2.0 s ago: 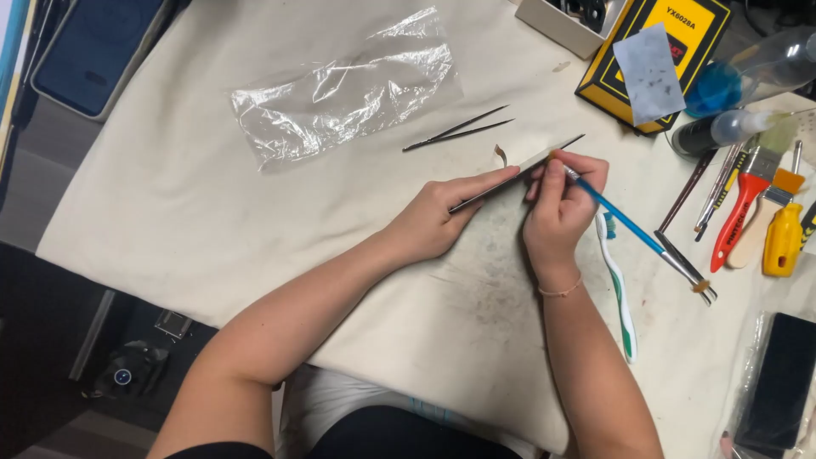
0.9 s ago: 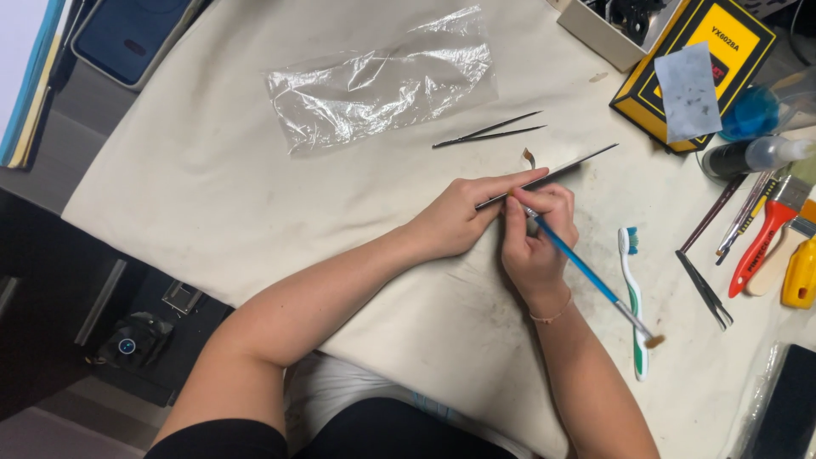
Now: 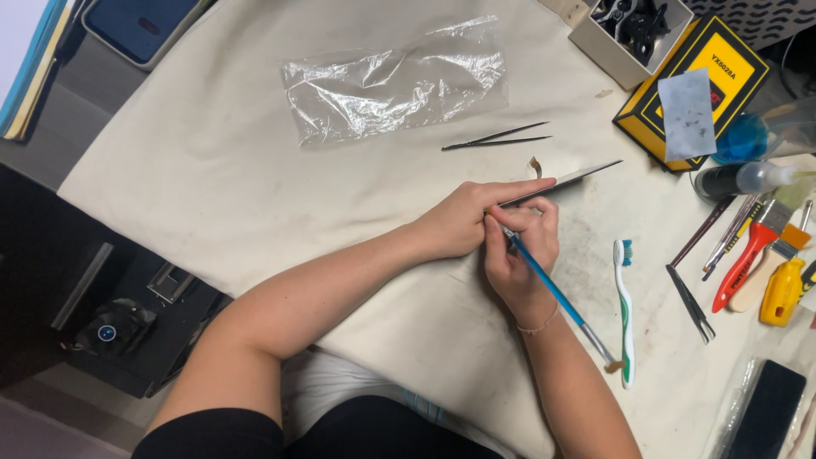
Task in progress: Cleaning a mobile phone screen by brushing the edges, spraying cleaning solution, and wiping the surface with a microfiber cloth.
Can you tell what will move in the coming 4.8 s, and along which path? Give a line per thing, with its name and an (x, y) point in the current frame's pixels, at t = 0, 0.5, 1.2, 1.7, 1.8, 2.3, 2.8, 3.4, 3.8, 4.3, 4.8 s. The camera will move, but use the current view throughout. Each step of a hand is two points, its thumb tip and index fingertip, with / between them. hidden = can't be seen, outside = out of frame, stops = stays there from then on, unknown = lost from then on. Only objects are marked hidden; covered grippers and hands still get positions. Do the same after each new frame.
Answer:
cracked black phone screen: (556, 186) (554, 185) (560, 211) (610, 180) (612, 167) (624, 169) (625, 183) (619, 178) stops
blue double-ended brush: (553, 291) (528, 291) (564, 289) (624, 261) (626, 250) (811, 224) (798, 251) (746, 274) (721, 292) (652, 315) (686, 305)
left hand: (509, 210)/(551, 182) (512, 216)/(550, 181) (525, 214)/(558, 192) (637, 195)/(689, 178) (628, 166)/(674, 151) (611, 164)/(672, 167) (611, 162)/(682, 166) (600, 167)/(666, 162) (603, 162)/(671, 157) (593, 159)/(668, 148) (594, 172)/(658, 155)
right hand: (488, 216)/(494, 216) (483, 215)/(490, 215) (577, 214)/(596, 216) (615, 186)/(641, 180) (644, 184)/(649, 172) (683, 171)/(672, 159) (663, 181)/(652, 177) (627, 192)/(614, 188) (620, 202)/(604, 195) (581, 215)/(578, 199) (608, 201)/(602, 190)

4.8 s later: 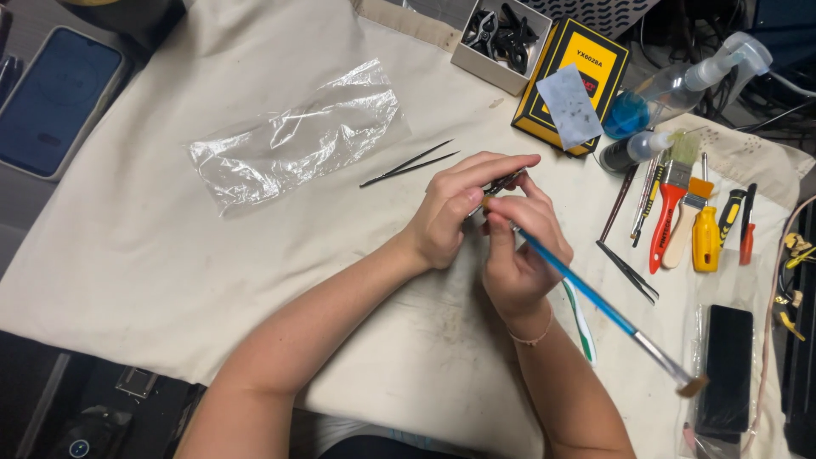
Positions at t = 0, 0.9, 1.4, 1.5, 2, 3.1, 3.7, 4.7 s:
cracked black phone screen: (497, 187) (504, 197) (505, 198) (502, 198) (504, 198) (511, 197) (510, 197) (503, 196)
blue double-ended brush: (584, 288) (647, 231) (651, 230) (635, 245) (644, 243) (641, 216) (629, 254) (562, 316)
right hand: (495, 209)/(490, 200) (551, 174)/(547, 169) (553, 176)/(544, 173) (547, 180)/(540, 172) (547, 184)/(540, 179) (517, 209)/(508, 208) (505, 218)/(499, 219) (469, 233)/(477, 227)

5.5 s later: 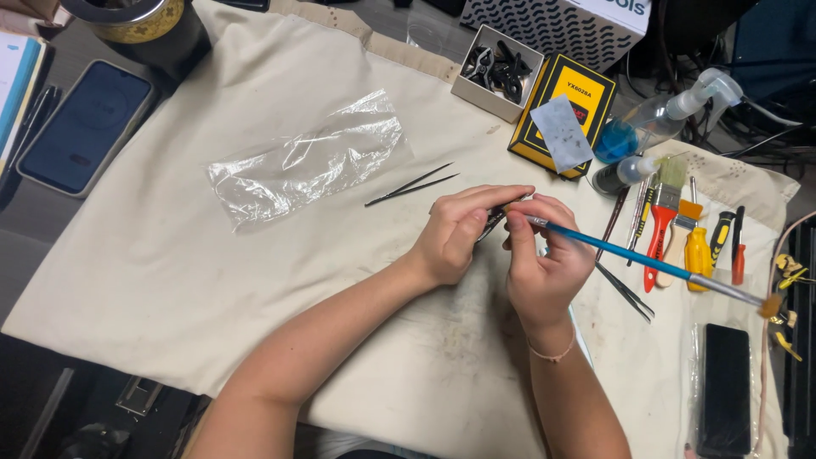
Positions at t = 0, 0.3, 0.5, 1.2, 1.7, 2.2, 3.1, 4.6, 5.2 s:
blue double-ended brush: (625, 252) (624, 254) (634, 242) (646, 211) (647, 227) (613, 271) (565, 305) (645, 220) (646, 243)
right hand: (511, 207)/(511, 206) (514, 203)/(516, 198) (526, 200)/(527, 198) (541, 190)/(536, 188) (532, 200)/(530, 196) (497, 220)/(496, 219) (466, 239)/(465, 235) (543, 193)/(539, 190) (538, 193)/(537, 190)

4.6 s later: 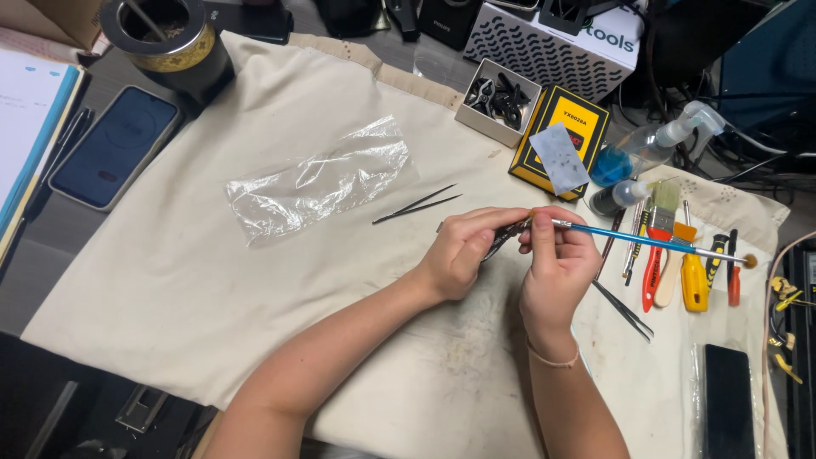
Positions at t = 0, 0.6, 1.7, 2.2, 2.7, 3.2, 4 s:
cracked black phone screen: (501, 237) (502, 236) (498, 234) (491, 231) (488, 228) (488, 237) (477, 208)
blue double-ended brush: (637, 240) (641, 261) (597, 293) (509, 357) (504, 354) (581, 307) (640, 268)
left hand: (487, 229)/(532, 212) (486, 227)/(533, 212) (481, 227)/(526, 211) (479, 223)/(522, 204) (481, 227)/(520, 202) (488, 229)/(526, 207) (470, 229)/(500, 194)
right hand: (541, 213)/(537, 211) (536, 214)/(535, 210) (485, 248)/(486, 250) (464, 255)/(463, 254) (458, 255)/(454, 254) (511, 229)/(511, 226) (575, 226)/(569, 224)

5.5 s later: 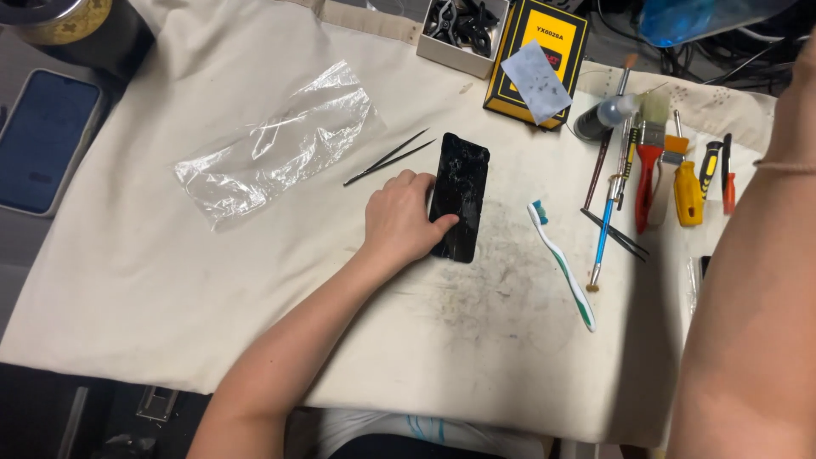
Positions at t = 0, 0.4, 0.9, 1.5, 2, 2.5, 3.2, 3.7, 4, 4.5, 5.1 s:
clear spray bottle of blue cleaner: hidden (592, 239) (520, 249) (530, 299) (529, 307) (516, 309) outside (566, 47) stops
small pale blue microfiber cloth: (535, 83) (535, 83) (535, 83) (535, 83) (535, 83) (535, 83) (535, 83) (535, 63) (526, 75) (496, 185) (476, 169)
left hand: (458, 218)/(434, 188) (453, 218)/(440, 184) (458, 225)/(418, 173) (392, 160)/(390, 152) (404, 152)/(401, 145) (397, 152)/(395, 142) (392, 156)/(393, 136) (399, 153)/(396, 130) (399, 154)/(396, 132) (405, 159)/(403, 133) (438, 265)/(439, 159)

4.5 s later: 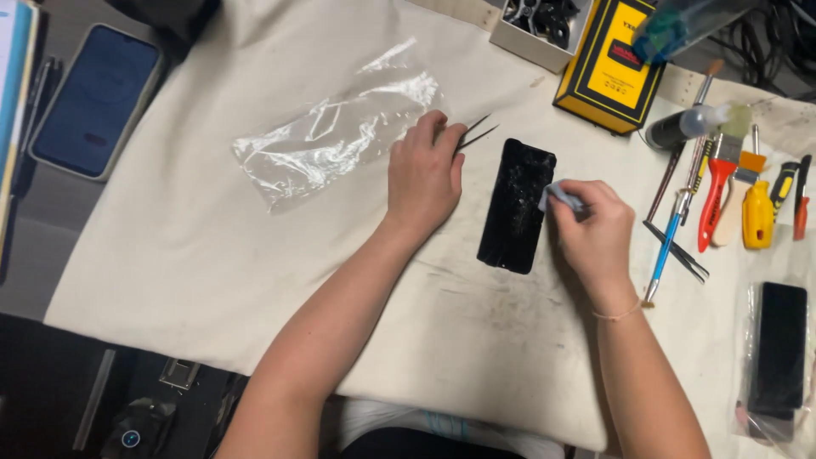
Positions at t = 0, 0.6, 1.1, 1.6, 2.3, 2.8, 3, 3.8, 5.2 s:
small pale blue microfiber cloth: (561, 198) (538, 178) (540, 187) (532, 170) (516, 177) (497, 259) (539, 195) (502, 254) (508, 234)
left hand: (462, 159)/(464, 132) (488, 275)/(499, 164) (485, 274)/(501, 164) (482, 272)/(501, 166) (482, 271)/(495, 157) (478, 274)/(500, 159) (477, 274)/(503, 159) (472, 264)/(503, 159) (476, 266)/(500, 160)
right hand: (554, 196)/(561, 183) (539, 199)/(529, 187) (543, 200)/(531, 195) (538, 182)/(524, 181) (521, 187)/(509, 184) (515, 269)/(493, 264) (550, 218)/(526, 208) (529, 264)/(491, 259) (532, 253)/(496, 245)

